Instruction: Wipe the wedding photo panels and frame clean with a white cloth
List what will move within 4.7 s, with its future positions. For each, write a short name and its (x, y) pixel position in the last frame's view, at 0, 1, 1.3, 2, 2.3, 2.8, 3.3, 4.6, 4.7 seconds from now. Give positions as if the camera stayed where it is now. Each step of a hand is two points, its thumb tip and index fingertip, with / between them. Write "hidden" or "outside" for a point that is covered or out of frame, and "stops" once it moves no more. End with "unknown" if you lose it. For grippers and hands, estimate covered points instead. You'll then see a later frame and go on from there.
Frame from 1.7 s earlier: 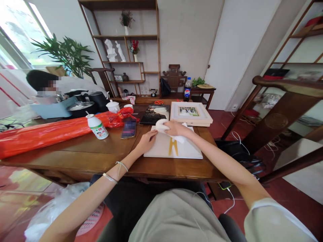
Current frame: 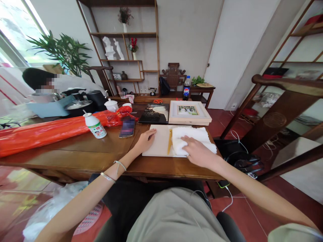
white cloth: (191, 140) (175, 140) (182, 128) (175, 130) (169, 141) (166, 136) (169, 137) (193, 133) (193, 133)
right hand: (190, 152)/(184, 150) (175, 153)/(170, 150) (179, 135)/(175, 133) (171, 138)/(167, 134) (161, 156)/(161, 153) (160, 148)/(159, 144) (163, 141)/(164, 138) (190, 135)/(189, 135) (190, 137)/(189, 136)

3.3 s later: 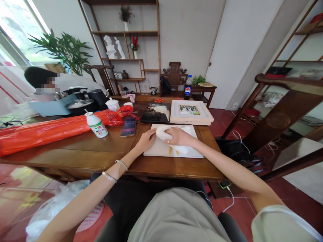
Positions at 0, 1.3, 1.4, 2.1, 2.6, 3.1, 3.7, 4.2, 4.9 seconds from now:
white cloth: (171, 137) (195, 133) (195, 132) (195, 142) (193, 142) (190, 130) (174, 133) (178, 134) (181, 130)
right hand: (165, 141)/(166, 138) (192, 135)/(191, 135) (192, 137)/(191, 136) (198, 152)/(190, 153) (192, 157)/(184, 154) (184, 137)/(183, 136) (177, 146)/(172, 143) (179, 149)/(175, 145) (174, 141)/(172, 136)

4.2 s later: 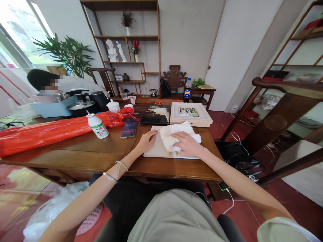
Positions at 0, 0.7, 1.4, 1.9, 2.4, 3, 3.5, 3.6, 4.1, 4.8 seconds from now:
white cloth: (178, 135) (180, 132) (169, 137) (167, 145) (159, 126) (190, 131) (195, 147) (193, 138) (192, 148) (189, 135)
right hand: (179, 150)/(174, 147) (173, 142)/(171, 137) (158, 150)/(159, 148) (165, 150)/(162, 147) (157, 126)/(155, 125) (188, 128)/(185, 129) (200, 153)/(193, 156) (197, 144)/(189, 145) (190, 162)/(183, 159) (185, 142)/(183, 141)

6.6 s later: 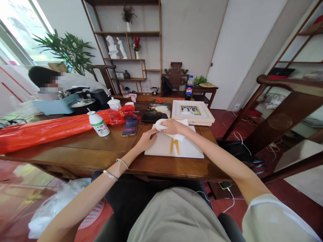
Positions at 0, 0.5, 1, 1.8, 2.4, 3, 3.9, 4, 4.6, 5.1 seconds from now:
white cloth: (169, 128) (166, 144) (169, 143) (166, 125) (195, 148) (190, 132) (192, 134) (193, 140) (184, 130) (179, 141)
right hand: (164, 131)/(164, 130) (158, 156)/(157, 155) (171, 152)/(163, 149) (169, 127)/(164, 124) (199, 155)/(187, 154) (190, 137)/(184, 135) (193, 141)/(184, 140) (196, 146)/(187, 146) (178, 136)/(174, 133) (177, 152)/(170, 148)

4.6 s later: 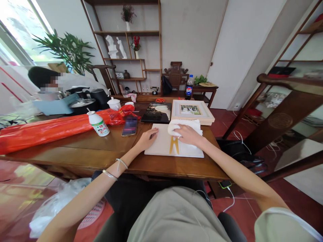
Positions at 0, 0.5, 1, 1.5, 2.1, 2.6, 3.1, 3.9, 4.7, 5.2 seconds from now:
white cloth: (184, 130) (179, 140) (172, 129) (171, 139) (166, 145) (163, 125) (180, 124) (197, 135) (195, 142) (195, 142)
right hand: (178, 136)/(174, 133) (177, 151)/(170, 148) (165, 132)/(165, 131) (162, 152)/(158, 148) (157, 159)/(155, 154) (161, 125)/(157, 123) (178, 123)/(176, 122) (195, 136)/(190, 137) (191, 151)/(190, 150) (193, 153)/(191, 153)

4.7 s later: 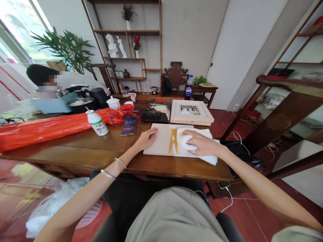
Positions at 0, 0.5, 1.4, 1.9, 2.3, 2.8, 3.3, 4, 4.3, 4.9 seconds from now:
white cloth: (194, 142) (194, 142) (193, 142) (194, 137) (192, 136) (187, 139) (185, 152) (172, 135) (171, 139) (170, 139)
right hand: (190, 151)/(189, 150) (192, 153)/(190, 153) (190, 150)/(188, 151) (192, 142)/(190, 144) (187, 137)/(186, 140) (184, 142)/(182, 145) (182, 161)/(179, 165) (163, 151)/(161, 148) (159, 151)/(160, 148) (166, 146)/(162, 141)

